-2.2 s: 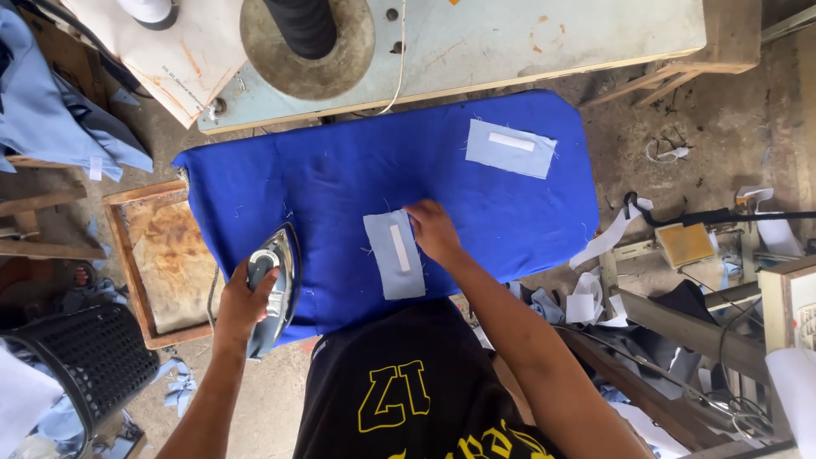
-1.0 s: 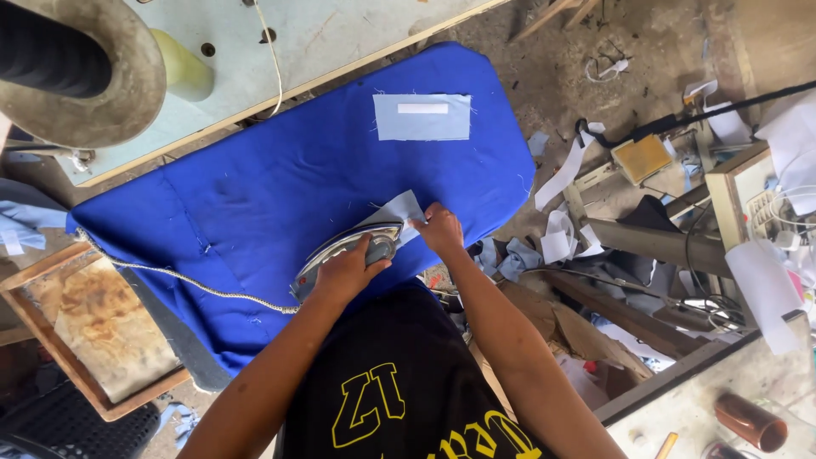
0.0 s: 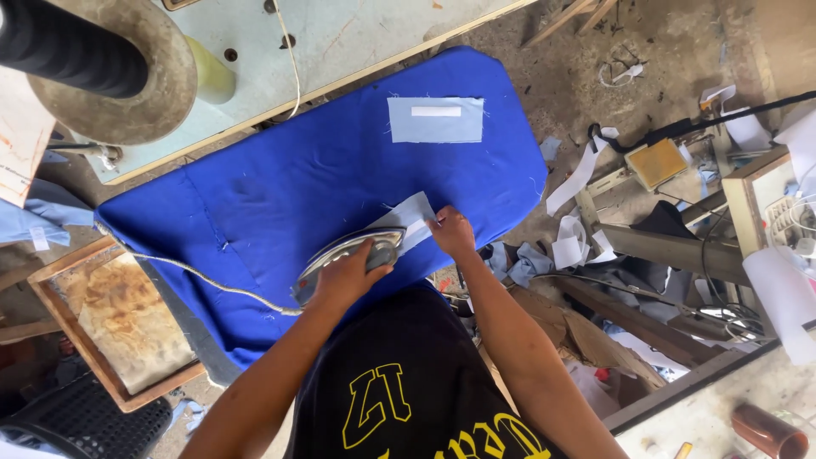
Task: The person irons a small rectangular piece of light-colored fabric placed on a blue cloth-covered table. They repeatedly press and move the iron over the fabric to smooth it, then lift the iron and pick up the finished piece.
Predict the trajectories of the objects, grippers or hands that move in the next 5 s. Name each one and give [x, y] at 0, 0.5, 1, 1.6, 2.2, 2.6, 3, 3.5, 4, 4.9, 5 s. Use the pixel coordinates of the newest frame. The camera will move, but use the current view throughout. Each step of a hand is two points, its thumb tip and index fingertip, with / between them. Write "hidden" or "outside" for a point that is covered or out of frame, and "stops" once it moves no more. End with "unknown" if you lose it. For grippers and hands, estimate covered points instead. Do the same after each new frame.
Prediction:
gray and chrome clothes iron: [348, 261] [329, 273] [258, 322] [255, 325] [233, 326] [311, 269] [319, 263] [312, 275] [264, 334] [231, 334] [248, 321]
light blue fabric piece with white strip: [407, 221] [394, 230] [393, 230] [381, 237] [360, 240] [366, 237] [367, 236] [361, 235] [357, 244] [363, 259] [363, 259]
left hand: [390, 266]/[372, 240] [367, 280]/[350, 251] [281, 316]/[267, 294] [282, 316]/[267, 291] [266, 315]/[242, 289] [344, 260]/[325, 239] [352, 252]/[331, 237] [347, 270]/[325, 252] [292, 319]/[281, 299] [250, 324]/[231, 306] [278, 320]/[263, 295]
right hand: [427, 220]/[438, 219] [427, 221]/[439, 218] [426, 219]/[433, 212] [388, 220]/[396, 203] [371, 214]/[376, 194] [374, 212]/[379, 193] [374, 215]/[377, 193] [372, 215]/[378, 195] [380, 213]/[386, 193] [429, 242]/[423, 228] [416, 246]/[415, 234]

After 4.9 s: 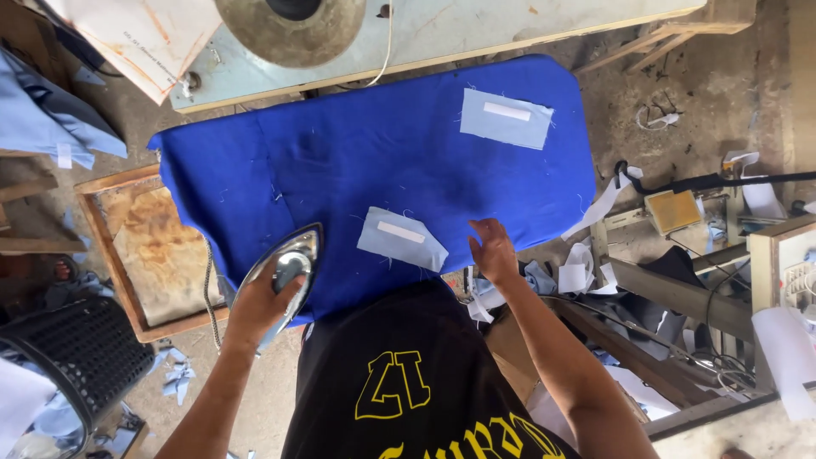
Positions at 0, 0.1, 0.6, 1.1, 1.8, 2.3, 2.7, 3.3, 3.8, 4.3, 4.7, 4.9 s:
gray and chrome clothes iron: [279, 283] [297, 274] [357, 251] [369, 241] [325, 261] [349, 247] [319, 266] [274, 305] [285, 298] [367, 236] [388, 225] [387, 224]
light blue fabric piece with white strip: [402, 240] [402, 240] [416, 230] [421, 234] [409, 231] [415, 230] [408, 229] [420, 232] [399, 198] [429, 201] [440, 192] [439, 193]
left hand: [301, 277]/[280, 257] [328, 278]/[313, 253] [394, 261]/[382, 234] [406, 252]/[392, 225] [366, 267]/[352, 241] [385, 253]/[366, 228] [352, 264]/[330, 244] [297, 298]/[276, 277] [306, 294]/[287, 271] [412, 240]/[392, 216] [427, 229]/[405, 206] [427, 229]/[404, 206]
right hand: [470, 237]/[468, 222] [456, 238]/[458, 226] [442, 233]/[454, 216] [432, 225]/[442, 221] [438, 225]/[446, 219] [435, 223]/[444, 213] [436, 223]/[444, 213] [398, 227]/[395, 212] [423, 192]/[428, 191] [457, 198]/[470, 196] stops

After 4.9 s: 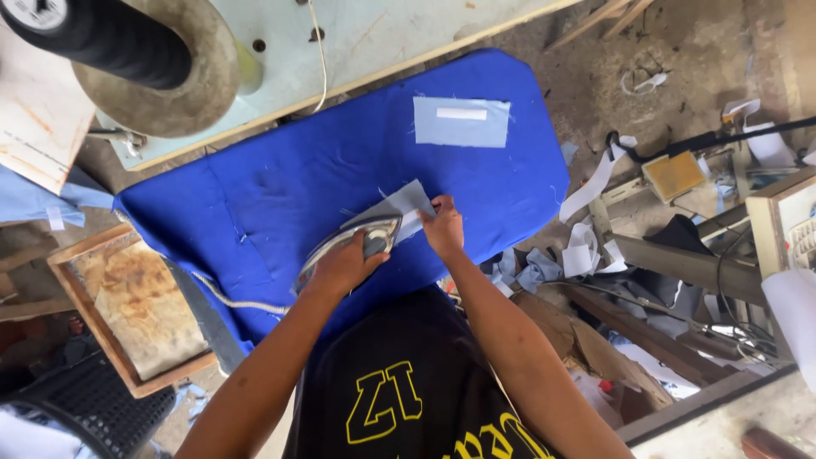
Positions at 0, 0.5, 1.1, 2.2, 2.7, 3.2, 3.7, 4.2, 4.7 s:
gray and chrome clothes iron: [348, 252] [262, 329] [382, 241] [291, 307] [253, 353] [264, 323] [331, 285] [303, 301] [312, 287]
light blue fabric piece with white strip: [399, 210] [402, 219] [414, 203] [398, 225] [398, 228] [418, 202] [474, 197] [411, 221] [420, 236]
left hand: [387, 252]/[365, 230] [288, 319]/[268, 302] [423, 240]/[401, 221] [312, 304]/[290, 285] [263, 345]/[253, 325] [287, 319]/[271, 297] [354, 289]/[338, 259] [324, 300]/[306, 274] [346, 288]/[329, 261]
right hand: [421, 212]/[435, 204] [439, 211]/[450, 206] [451, 230]/[446, 218] [415, 220]/[403, 207] [374, 245]/[373, 243] [425, 226]/[431, 230] [503, 204]/[507, 211] [429, 208]/[442, 201] [446, 223]/[459, 215]

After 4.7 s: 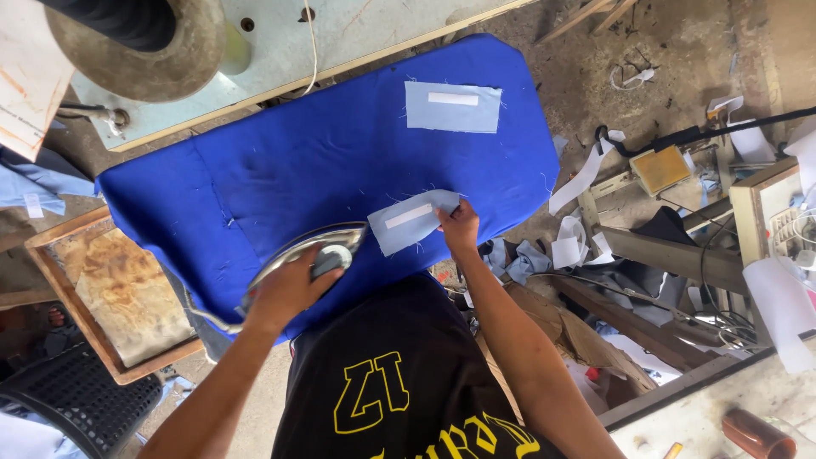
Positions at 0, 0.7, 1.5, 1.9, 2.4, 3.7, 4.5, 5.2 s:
gray and chrome clothes iron: [303, 269] [367, 229] [258, 321] [245, 333] [298, 269] [362, 237] [415, 215] [407, 217]
light blue fabric piece with white strip: [412, 221] [426, 213] [423, 219] [349, 242] [437, 210] [441, 206] [462, 195] [457, 199]
left hand: [338, 270]/[321, 244] [408, 229]/[385, 208] [271, 314]/[252, 299] [264, 323]/[245, 303] [327, 275]/[311, 248] [402, 242]/[380, 220] [456, 229]/[436, 203] [449, 230]/[428, 206]
right hand: [438, 209]/[451, 201] [434, 208]/[453, 198] [391, 228]/[381, 209] [351, 228]/[353, 220] [475, 205]/[481, 209] [465, 208]/[481, 201] stops

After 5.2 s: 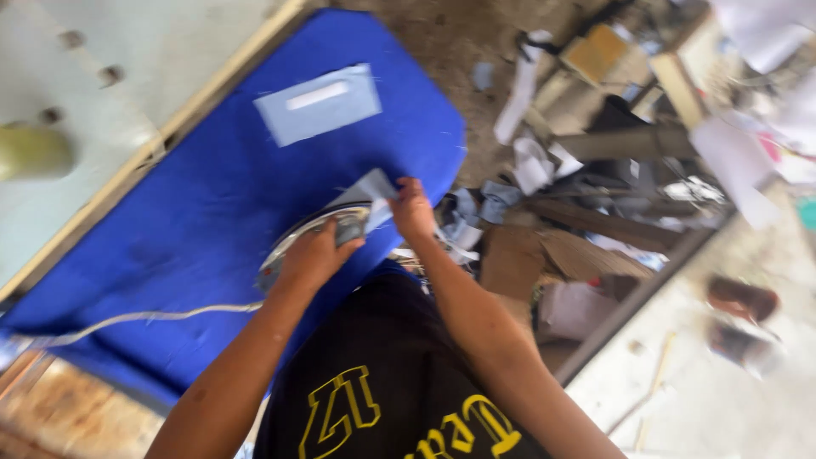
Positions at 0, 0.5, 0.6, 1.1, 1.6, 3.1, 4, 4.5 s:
gray and chrome clothes iron: [314, 244] [314, 250] [300, 257] [258, 310] [317, 246] [138, 454] [134, 439] [151, 427]
light blue fabric piece with white strip: [365, 198] [353, 202] [353, 207] [350, 215] [363, 198] [359, 212] [357, 218] [346, 249]
left hand: [361, 240]/[335, 220] [342, 248]/[310, 227] [334, 257]/[303, 239] [295, 305]/[271, 282] [356, 242]/[328, 222] [97, 441]/[117, 445] [66, 409]/[63, 415] [73, 428]/[85, 414]
right hand: [391, 198]/[402, 180] [376, 200]/[387, 180] [386, 197]/[393, 179] [389, 199]/[399, 187] [381, 202]/[396, 186] [379, 203]/[394, 194] [379, 208]/[391, 204] [362, 246]/[371, 246]

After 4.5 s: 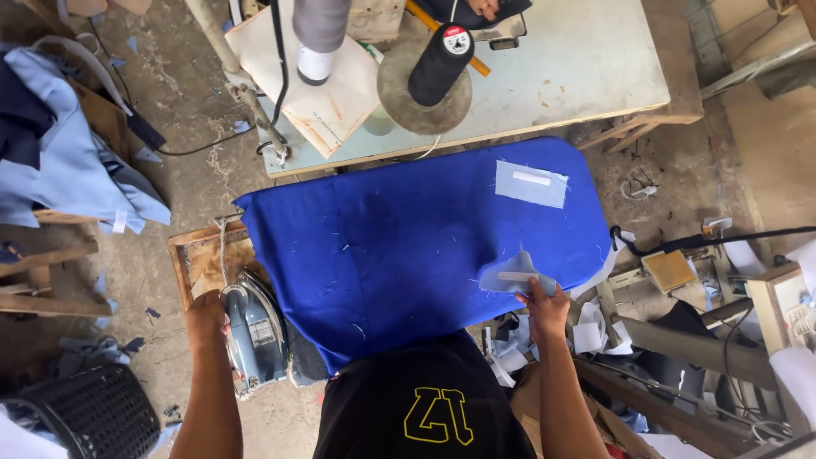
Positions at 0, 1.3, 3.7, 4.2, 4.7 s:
gray and chrome clothes iron: [255, 331] [237, 328] stops
light blue fabric piece with white strip: [514, 274] [457, 280] hidden hidden hidden
light blue fabric piece with white strip: [530, 184] [530, 184] [530, 184] [512, 181] [510, 202]
left hand: [215, 291]/[217, 289] [448, 278]/[448, 269] unknown
right hand: [531, 276]/[534, 282] [520, 198]/[506, 202] [504, 219]/[510, 215] [507, 190]/[519, 164] [514, 200]/[525, 191]

